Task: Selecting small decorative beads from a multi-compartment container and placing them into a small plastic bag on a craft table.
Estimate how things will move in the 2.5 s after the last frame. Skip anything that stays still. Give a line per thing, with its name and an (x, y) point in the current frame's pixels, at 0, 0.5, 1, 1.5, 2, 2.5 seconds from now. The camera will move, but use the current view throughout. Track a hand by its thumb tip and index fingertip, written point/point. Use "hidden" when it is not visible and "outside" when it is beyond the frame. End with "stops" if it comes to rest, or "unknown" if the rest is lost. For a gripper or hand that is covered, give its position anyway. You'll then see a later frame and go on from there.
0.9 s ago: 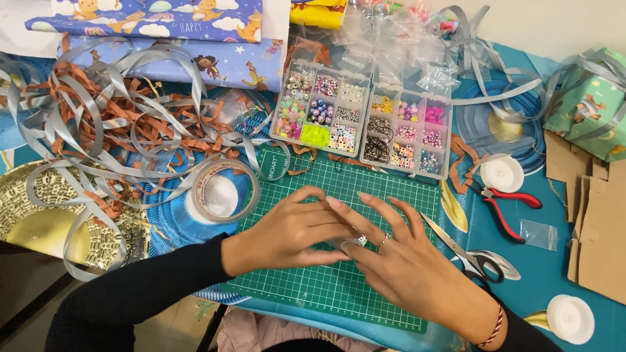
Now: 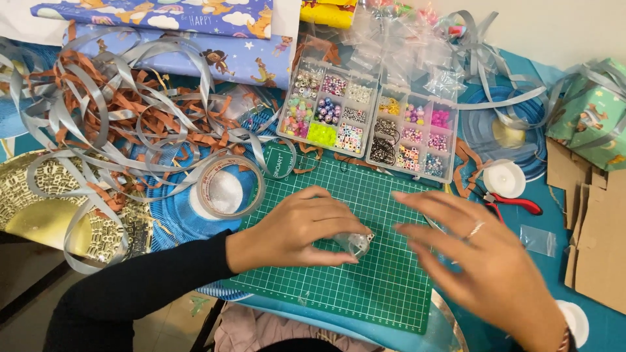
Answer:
small clear plastic bag: (354, 244) (352, 247) (354, 235) (350, 228) (341, 207) (342, 199)
small pink bead: hidden hidden hidden hidden (431, 140) (406, 137)
left hand: (357, 259)/(367, 232) (355, 270)/(366, 234) (357, 255)/(366, 224) (357, 246)/(365, 215) (351, 224)/(357, 192) (347, 213)/(351, 184)
right hand: (412, 246)/(397, 228) (446, 125)/(441, 128) (440, 142)/(441, 139) (435, 141)/(437, 134) (436, 139)/(438, 139) (411, 143)/(410, 141)

